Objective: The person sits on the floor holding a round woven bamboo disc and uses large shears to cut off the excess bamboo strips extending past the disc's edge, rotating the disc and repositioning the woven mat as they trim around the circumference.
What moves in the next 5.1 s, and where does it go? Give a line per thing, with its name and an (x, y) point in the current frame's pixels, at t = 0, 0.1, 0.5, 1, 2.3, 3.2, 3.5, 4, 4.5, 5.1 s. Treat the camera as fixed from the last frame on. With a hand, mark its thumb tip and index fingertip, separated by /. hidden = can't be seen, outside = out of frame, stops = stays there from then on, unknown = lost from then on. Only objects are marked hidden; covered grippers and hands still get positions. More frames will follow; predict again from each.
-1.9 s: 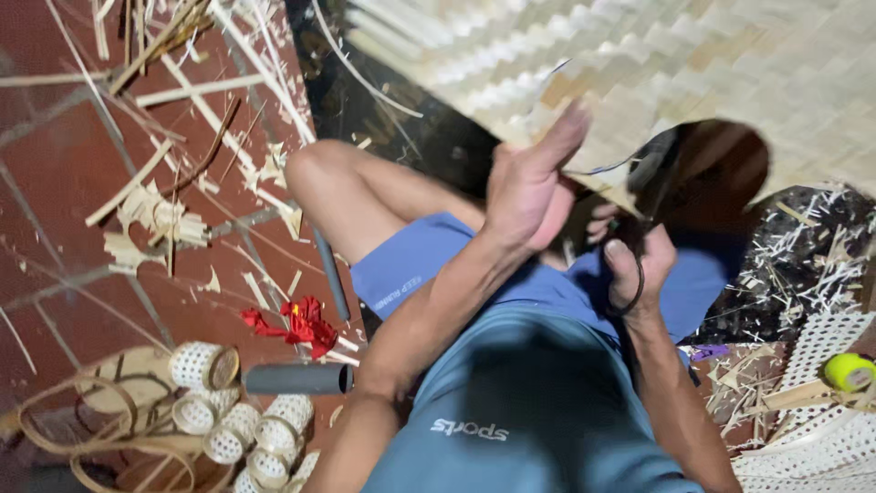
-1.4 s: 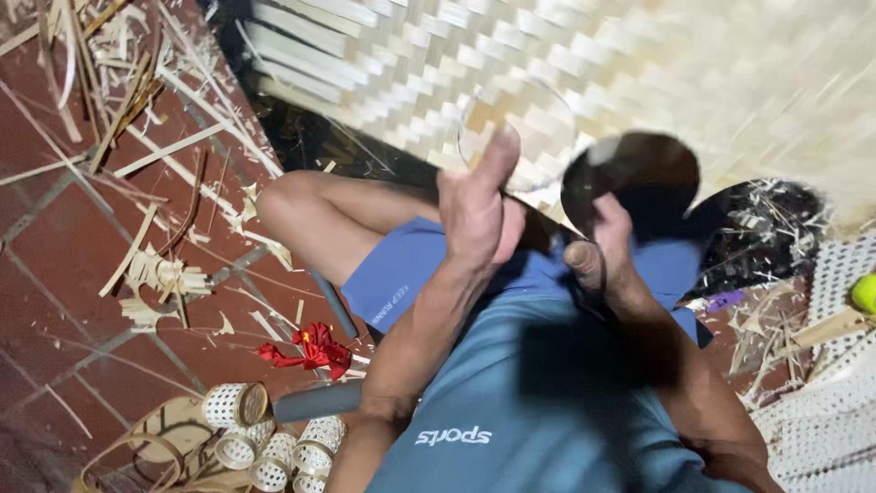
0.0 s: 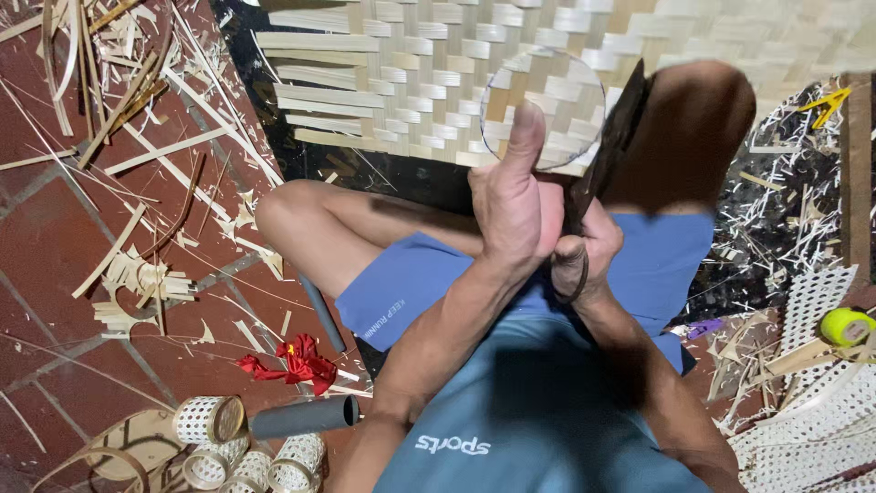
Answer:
large dark metal shears: (597, 171) (603, 173) (598, 178) (596, 159) (579, 161) (567, 180) (556, 176) (525, 163) (471, 164) (479, 157)
large woven bamboo mat: (575, 48) (564, 51) (544, 68) (533, 66) (562, 73) (557, 93) (534, 82) (470, 55) (359, 41) (389, 23)
woven bamboo disc with blue-marked rim: (543, 110) (549, 118) (547, 124) (543, 120) (518, 132) (494, 164) (484, 160) (434, 158) (375, 176) (390, 163)
left hand: (520, 111)/(544, 99) (530, 128)/(525, 91) (535, 133)/(530, 110) (533, 130)/(526, 108) (513, 133)/(513, 119) (492, 162)/(498, 144) (483, 161)/(486, 138) (429, 162)/(441, 137) (372, 177)/(378, 153) (385, 166)/(391, 131)
right hand: (567, 242)/(554, 183) (582, 243)/(572, 158) (576, 236)/(572, 146) (570, 216)/(564, 142) (577, 222)/(533, 173) (612, 250)/(524, 205) (575, 241)/(518, 199) (551, 223)/(495, 222) (496, 224)/(462, 202) (495, 195)/(472, 194)

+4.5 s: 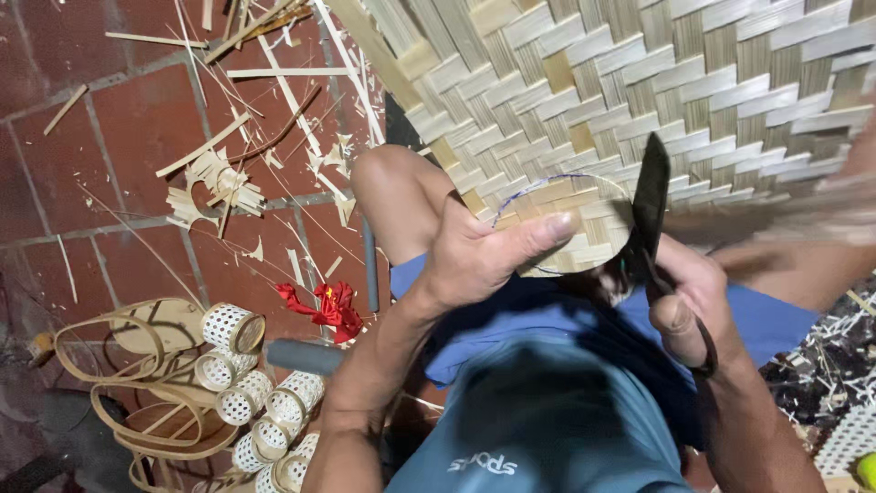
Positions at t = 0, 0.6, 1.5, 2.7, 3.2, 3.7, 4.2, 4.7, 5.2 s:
large dark metal shears: (649, 240) (646, 229) (757, 242) (860, 246) (807, 275) outside outside outside outside
large woven bamboo mat: (616, 96) (640, 83) outside outside outside outside outside outside outside
woven bamboo disc with blue-marked rim: (564, 223) (572, 210) (693, 212) (808, 204) (784, 155) (774, 210) (841, 127) (793, 123) outside
left hand: (564, 225)/(573, 201) (568, 213)/(584, 180) (698, 216)/(703, 209) (827, 229)/(836, 222) (807, 166)/(838, 143) (796, 237)/(776, 218) (838, 173)/(841, 157) (797, 144)/(800, 110) outside
right hand: (675, 317)/(606, 263) (668, 280)/(610, 255) (782, 304)/(703, 265) outside/(791, 284) (822, 338)/(765, 291) (828, 234)/outside (871, 191)/outside (867, 366)/(817, 262) outside/(836, 246)

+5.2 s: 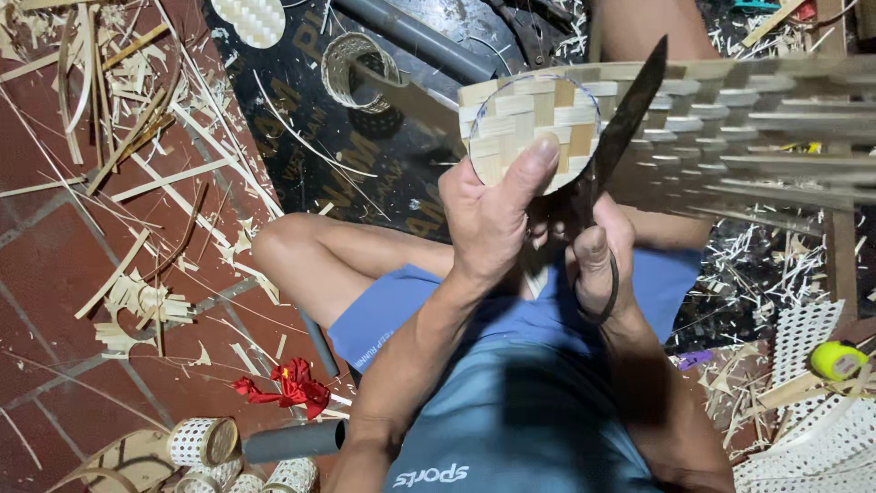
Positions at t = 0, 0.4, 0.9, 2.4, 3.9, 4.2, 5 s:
large dark metal shears: (602, 167) (595, 168) (593, 170) (624, 215) (652, 257) (691, 249) outside
large woven bamboo mat: (712, 130) (689, 133) (696, 149) (670, 220) (707, 226) (784, 212) outside
woven bamboo disc with blue-marked rim: (535, 133) (534, 132) (526, 135) (550, 195) (579, 244) (621, 251) outside
left hand: (542, 150)/(551, 139) (539, 149)/(548, 137) (533, 155)/(547, 150) (546, 220)/(569, 192) (579, 264)/(570, 260) (620, 279)/(603, 267) outside/(862, 344)
right hand: (600, 246)/(552, 181) (598, 247)/(546, 174) (591, 246)/(546, 194) (612, 277)/(582, 247) (645, 301)/(636, 269) (682, 303)/(676, 270) outside

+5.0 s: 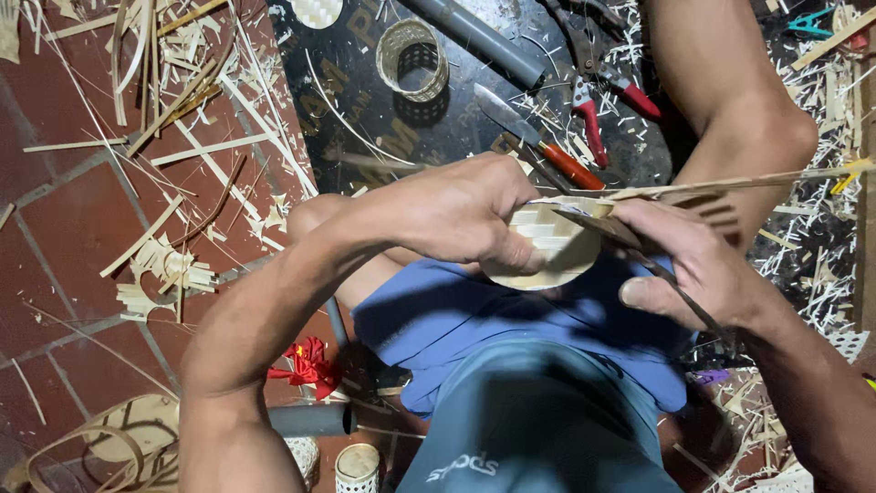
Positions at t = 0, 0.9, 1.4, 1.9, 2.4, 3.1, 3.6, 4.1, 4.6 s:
large dark metal shears: (627, 237) (562, 238) (527, 269) (558, 242) (489, 159) (436, 185) (440, 168) (547, 204) (644, 123)
large woven bamboo mat: (684, 188) (569, 224) (496, 239) (353, 190) stops
woven bamboo disc with blue-marked rim: (543, 244) (483, 254) (435, 282) (446, 272) (431, 220) (414, 224) (432, 242) (487, 218) (560, 137)
plain pale woven bamboo disc: hidden hidden hidden hidden hidden hidden (424, 267) (265, 73) (261, 48)
left hand: (536, 265)/(504, 259) (474, 260)/(506, 229) (422, 290)/(460, 265) (430, 281)/(441, 264) (344, 231)/(432, 179) (383, 249)/(410, 185) (403, 241)/(408, 222) (227, 73)/(222, 64) (396, 154)/(392, 144)
right hand: (615, 293)/(606, 223) (558, 288)/(551, 230) (522, 312)/(511, 241) (528, 285)/(528, 214) (453, 216)/(453, 184) (418, 231)/(430, 194) (423, 228)/(443, 192) (511, 214)/(525, 188) (596, 139)/(618, 108)

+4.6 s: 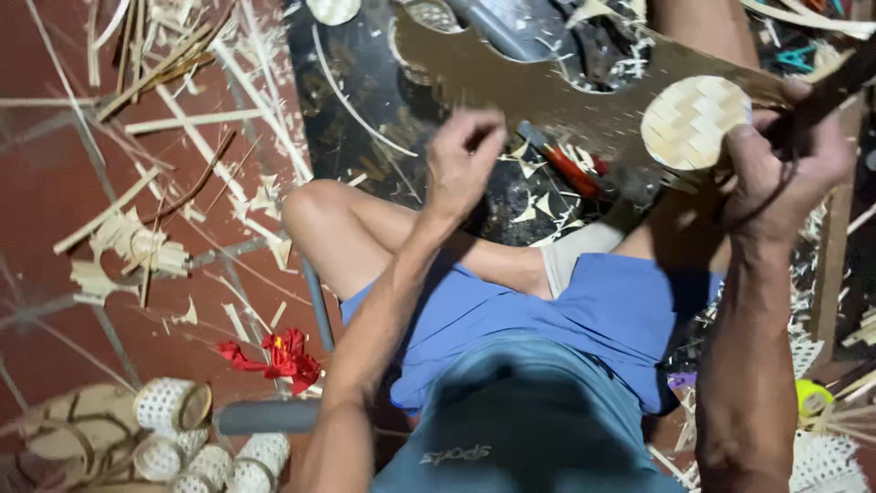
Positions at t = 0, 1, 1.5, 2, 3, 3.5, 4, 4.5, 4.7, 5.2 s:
large dark metal shears: (814, 110) hidden hidden (733, 118) (638, 111) (633, 115) (611, 115) (604, 121) (598, 121) (597, 118)
large woven bamboo mat: (589, 103) (850, 29) outside (674, 225) (658, 242) (651, 232) (703, 221) stops
woven bamboo disc with blue-marked rim: (695, 122) outside (768, 183) (636, 154) (584, 152) (582, 156) (577, 162) (572, 170) stops
left hand: (501, 129)/(499, 117) outside (672, 2)/(710, 26) (573, 164)/(607, 160) (551, 167)/(583, 158) (553, 175)/(580, 165) (565, 164)/(578, 154) (573, 158)/(583, 153) (570, 152)/(580, 146) (575, 163)/(578, 155)
right hand: (747, 125)/(776, 93) outside outside (687, 142)/(703, 118) (617, 142)/(637, 100) (615, 143)/(633, 101) (607, 155)/(623, 116) (605, 160)/(619, 121) (601, 155)/(614, 123) (605, 152)/(612, 120)

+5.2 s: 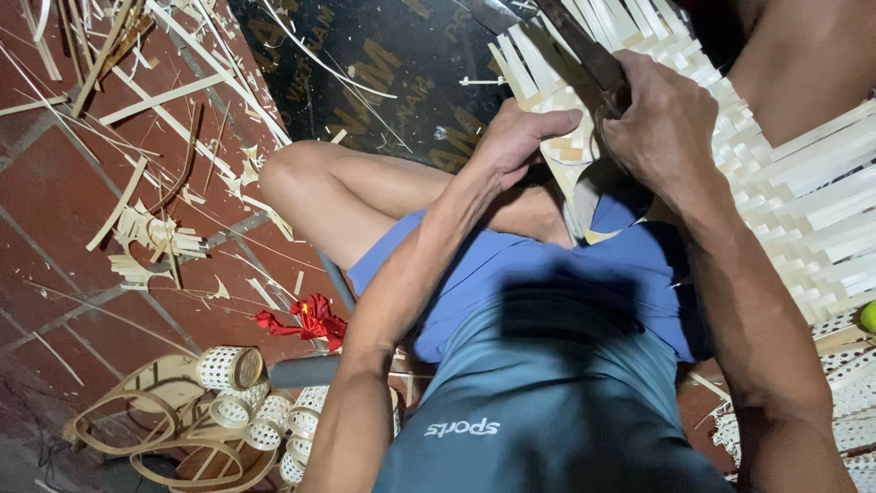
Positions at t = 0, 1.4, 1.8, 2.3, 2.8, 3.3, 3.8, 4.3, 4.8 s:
large dark metal shears: (597, 62) (661, 146) (666, 146) (663, 133) (659, 143) (652, 155) (632, 155) (600, 225) (643, 208)
large woven bamboo mat: (739, 164) outside outside outside outside (767, 14) (739, 61) (667, 98) (699, 78)
woven bamboo disc with blue-marked rim: (568, 120) (582, 46) (580, 81) (567, 86) (558, 108) (551, 124) (531, 134) (487, 185) (536, 170)
left hand: (576, 117)/(583, 102) (533, 78)/(566, 29) (532, 108)/(537, 53) (531, 116)/(534, 69) (525, 130)/(531, 98) (522, 139)/(539, 115) (503, 144)/(520, 104) (466, 204)/(469, 166) (507, 174)/(527, 149)
right hand: (609, 103)/(615, 63) (604, 245)/(595, 163) (602, 252)/(590, 160) (611, 233)/(593, 135) (611, 243)/(588, 147) (619, 244)/(598, 177) (608, 236)/(581, 198) (620, 334)/(543, 273) (660, 302)/(596, 265)

